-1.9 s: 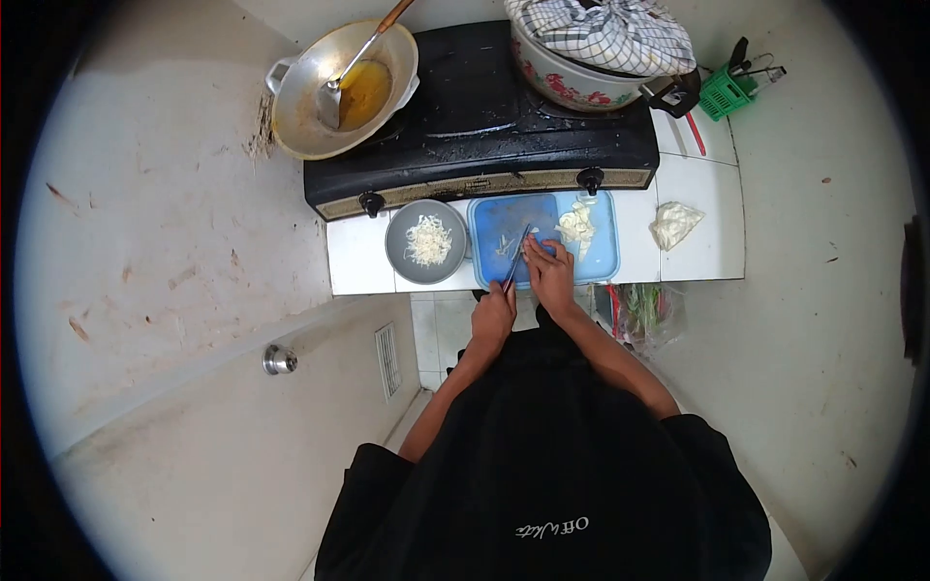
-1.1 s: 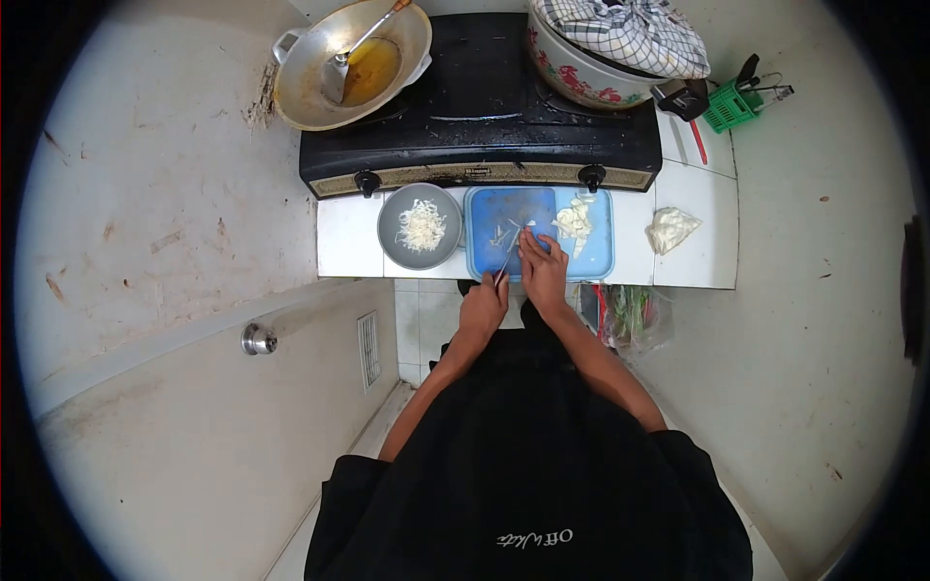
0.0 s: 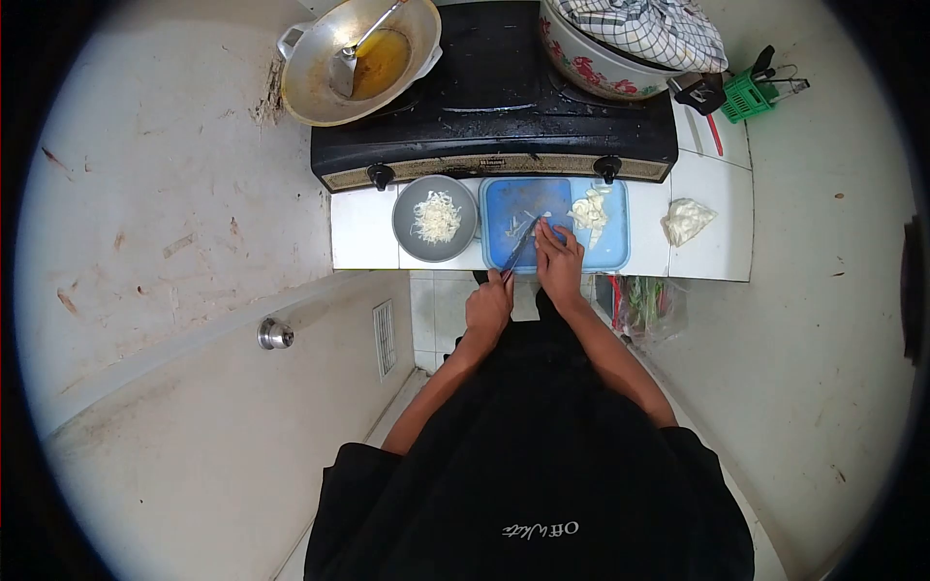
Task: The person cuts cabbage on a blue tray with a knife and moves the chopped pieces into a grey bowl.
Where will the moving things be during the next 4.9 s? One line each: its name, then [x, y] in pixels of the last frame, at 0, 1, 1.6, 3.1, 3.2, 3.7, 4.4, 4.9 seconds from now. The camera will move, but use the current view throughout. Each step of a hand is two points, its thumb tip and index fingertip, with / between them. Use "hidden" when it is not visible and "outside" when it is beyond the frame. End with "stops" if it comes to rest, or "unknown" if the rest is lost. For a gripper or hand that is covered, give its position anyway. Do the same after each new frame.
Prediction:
left hand: [511, 277]/[495, 282] [526, 266]/[509, 271] [527, 270]/[509, 275] [524, 273]/[510, 276] [524, 272]/[510, 276] [530, 267]/[513, 271] [514, 269]/[500, 275] [521, 271]/[506, 276]

